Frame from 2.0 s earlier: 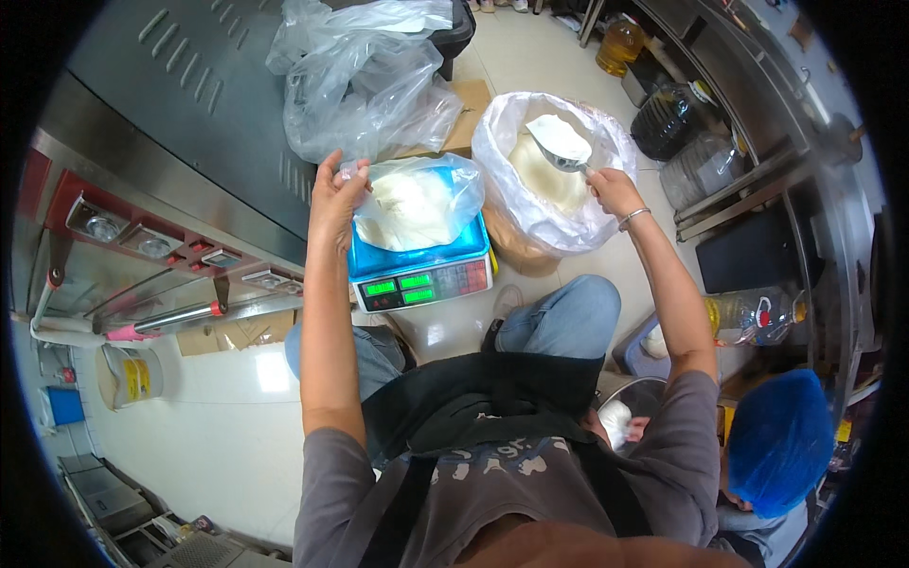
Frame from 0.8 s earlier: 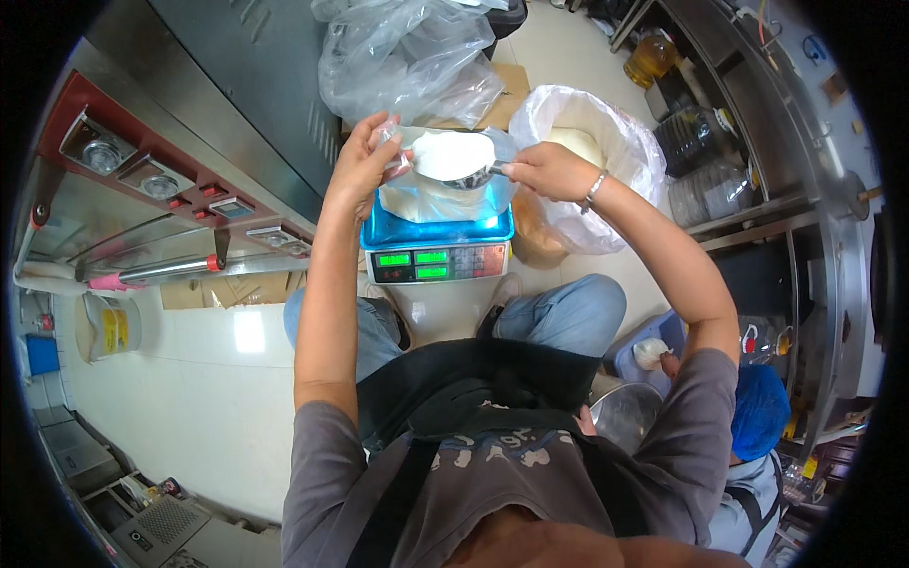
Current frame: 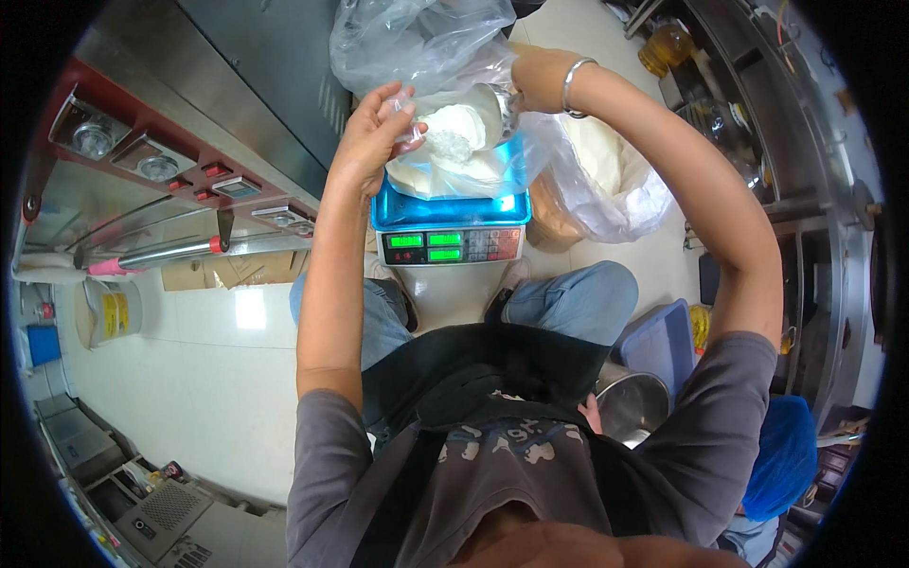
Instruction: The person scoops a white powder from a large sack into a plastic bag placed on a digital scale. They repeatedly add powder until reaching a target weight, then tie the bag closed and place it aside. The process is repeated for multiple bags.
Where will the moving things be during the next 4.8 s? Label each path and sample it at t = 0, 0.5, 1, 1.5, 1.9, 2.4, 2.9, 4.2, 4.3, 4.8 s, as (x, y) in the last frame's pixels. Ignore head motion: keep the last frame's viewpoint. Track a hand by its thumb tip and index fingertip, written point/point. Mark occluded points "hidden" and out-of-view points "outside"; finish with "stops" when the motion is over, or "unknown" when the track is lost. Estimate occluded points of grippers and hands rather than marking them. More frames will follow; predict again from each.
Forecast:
metal scoop: (479, 118) (484, 113) (504, 95) (626, 111) (620, 130) (603, 69) (487, 141) (509, 137) (508, 136) (513, 129)
left hand: (414, 103)/(403, 89) (415, 106)/(406, 94) (425, 104)/(413, 94) (423, 108)/(399, 90) (416, 104)/(379, 90) (417, 106)/(367, 91) (410, 111)/(381, 87) (387, 102)/(368, 94) (387, 102)/(368, 95) (372, 111)/(359, 105)
right hand: (522, 107)/(537, 98) (544, 91)/(540, 89) (568, 97)/(579, 97) (666, 136)/(668, 149) (646, 150)/(654, 150) (648, 129)/(653, 122) (531, 155)/(541, 152) (565, 162)/(566, 156) (565, 163)/(566, 157) (571, 170)/(564, 172)

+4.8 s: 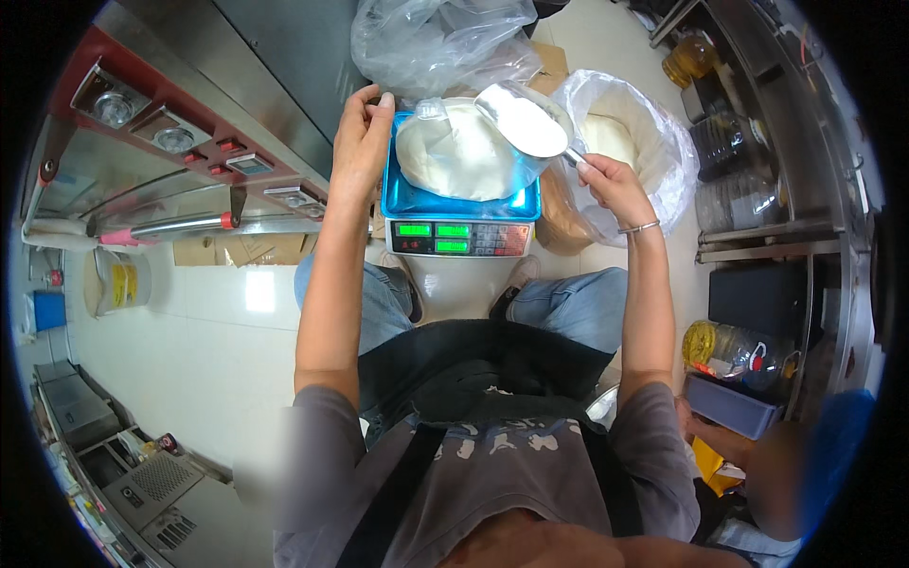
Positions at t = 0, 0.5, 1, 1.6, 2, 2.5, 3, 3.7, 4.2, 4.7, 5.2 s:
metal scoop: (527, 125) (498, 150) (521, 147) (575, 129) (616, 167) (600, 181) stops
left hand: (387, 98)/(376, 92) (362, 129)/(355, 118) (321, 198)/(320, 180) (319, 227)/(316, 207) (355, 179)/(353, 161) (445, 129)/(383, 97) (427, 95)/(430, 99) (462, 139)/(484, 147) (469, 107)/(482, 154) (465, 124)/(469, 140) (464, 119)/(463, 131)
right hand: (583, 170)/(576, 171) (543, 167)/(552, 168) (575, 188)/(567, 187) (616, 193)/(605, 188) (641, 182)/(644, 182) (586, 125)/(594, 125) (518, 98)/(507, 114) (450, 90)/(452, 98) (472, 85)/(472, 90) (466, 143)/(462, 125) (468, 140)/(473, 129)

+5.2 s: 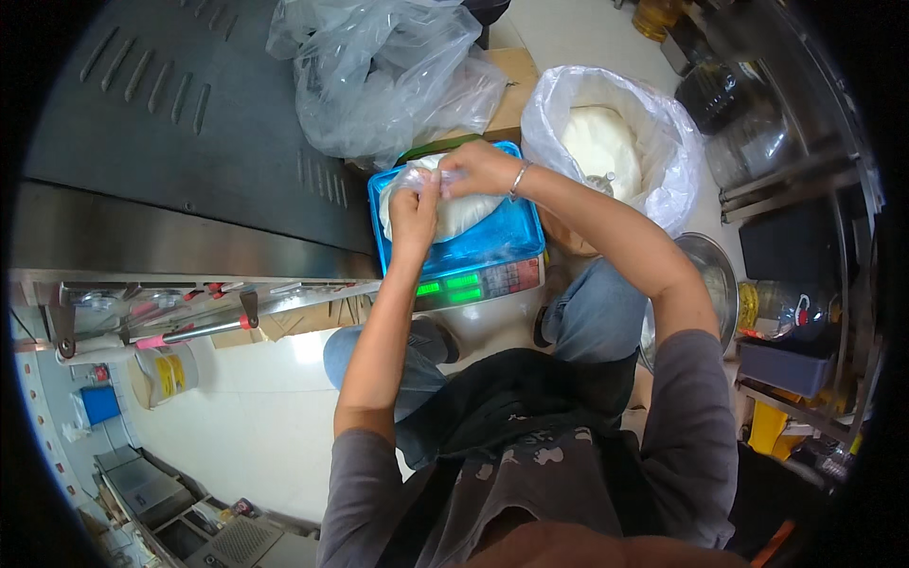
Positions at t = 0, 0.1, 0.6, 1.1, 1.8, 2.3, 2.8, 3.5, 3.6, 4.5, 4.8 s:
clear plastic bag of white powder: (449, 207) (447, 207) (448, 206) (442, 204) (459, 195) (461, 198) (458, 198) (452, 194) (466, 195) (455, 193) (458, 196)
left hand: (435, 174)/(438, 185) (434, 177)/(436, 189) (430, 187)/(442, 188) (412, 189)/(427, 197) (434, 215)/(446, 222) (432, 237)/(440, 244) (428, 240)/(435, 240) (477, 178)/(489, 177) (490, 192)/(490, 195) unknown
right hand: (446, 194)/(449, 178) (445, 186)/(446, 171) (440, 171)/(435, 166) (435, 130)/(431, 127) (477, 123)/(479, 123) (488, 128)/(488, 128) (486, 126)/(488, 125) (471, 164)/(477, 180) (461, 167)/(477, 185) (463, 174)/(465, 183) (465, 178)/(468, 189)

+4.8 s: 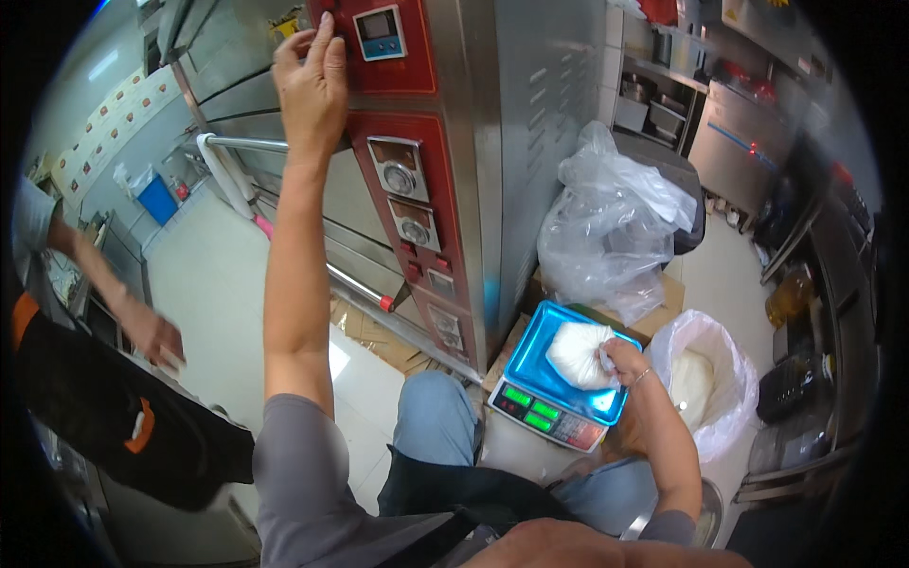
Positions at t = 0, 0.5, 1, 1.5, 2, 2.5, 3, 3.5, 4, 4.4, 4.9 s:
left hand: (338, 47)/(326, 18) (593, 338)/(583, 350) (584, 340)/(583, 345) (587, 331)/(582, 339) (592, 337)/(590, 342) (589, 336)/(582, 346) (587, 339)/(584, 340) (586, 345)/(590, 348) (582, 356)/(582, 357) (583, 338)/(585, 349) (599, 329)/(599, 338)
right hand: (599, 345)/(596, 353) (594, 343)/(594, 350) (595, 334)/(596, 344) (591, 345)/(590, 338) (588, 349)/(596, 344) (589, 348)/(597, 344) (598, 344)/(599, 342) stops

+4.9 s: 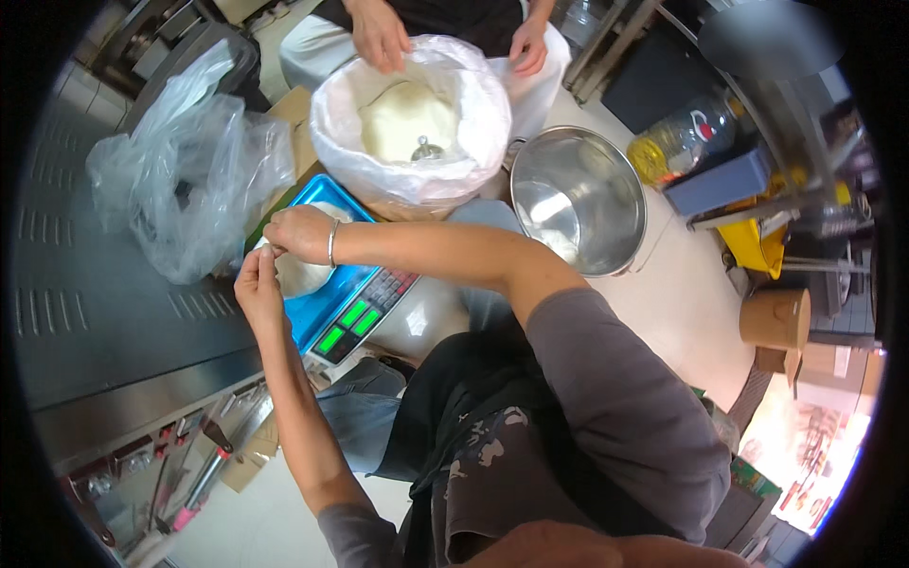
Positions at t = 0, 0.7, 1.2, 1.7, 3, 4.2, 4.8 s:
clear plastic bag of white powder: (303, 256) (583, 215) (556, 207) (535, 201) hidden hidden hidden
stack of flat plastic bags: (192, 82) (192, 82) (192, 82) hidden (334, 257) (441, 469) (441, 469)
left hand: (267, 246)/(280, 246) (376, 250)/(368, 227) (314, 332)/(311, 327) (323, 307)/(323, 304) (357, 297)/(343, 305) (349, 426)/(322, 399) (325, 389)/(341, 356)
right hand: (281, 245)/(284, 240) (596, 200)/(599, 199) (568, 209)/(565, 207) (545, 200)/(541, 199) (376, 289)/(372, 287) (441, 377)/(427, 379) (394, 364)/(367, 357)

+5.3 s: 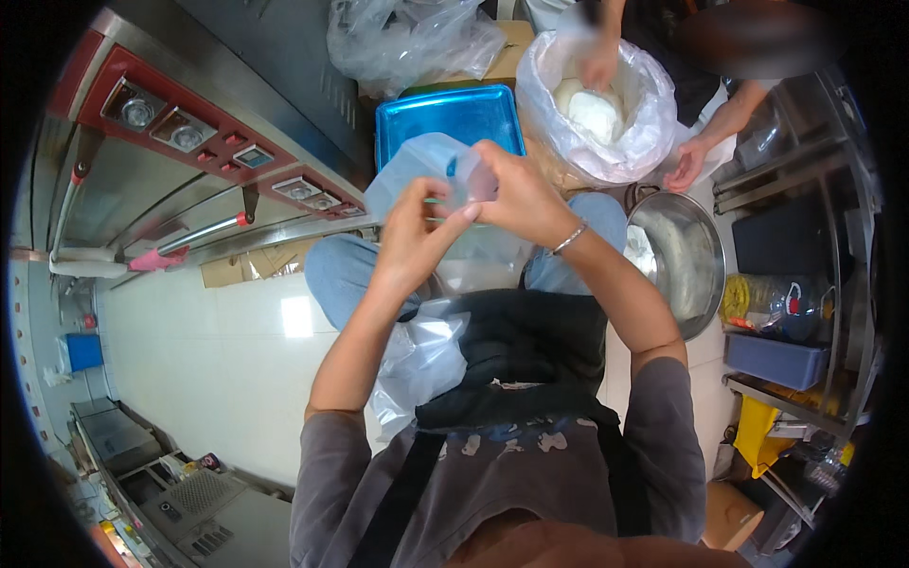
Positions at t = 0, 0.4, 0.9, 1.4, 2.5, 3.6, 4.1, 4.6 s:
thin clear plastic bag: (443, 199) (501, 215) (494, 166) (459, 156) (509, 202) (542, 130) (551, 122) (555, 119)
left hand: (452, 198)/(437, 180) (445, 205)/(441, 211) (409, 202)/(389, 187) (339, 152)/(347, 127) (482, 173)/(487, 171) (491, 49)/(506, 55) (498, 24)/(519, 41) (496, 11)/(521, 35)
right hand: (464, 213)/(474, 169) (516, 176)/(515, 156) (544, 100)/(540, 97) (578, 128)/(569, 114) (507, 182)/(511, 170) (624, 121)/(613, 106) (639, 98)/(621, 86) (635, 97)/(618, 88)

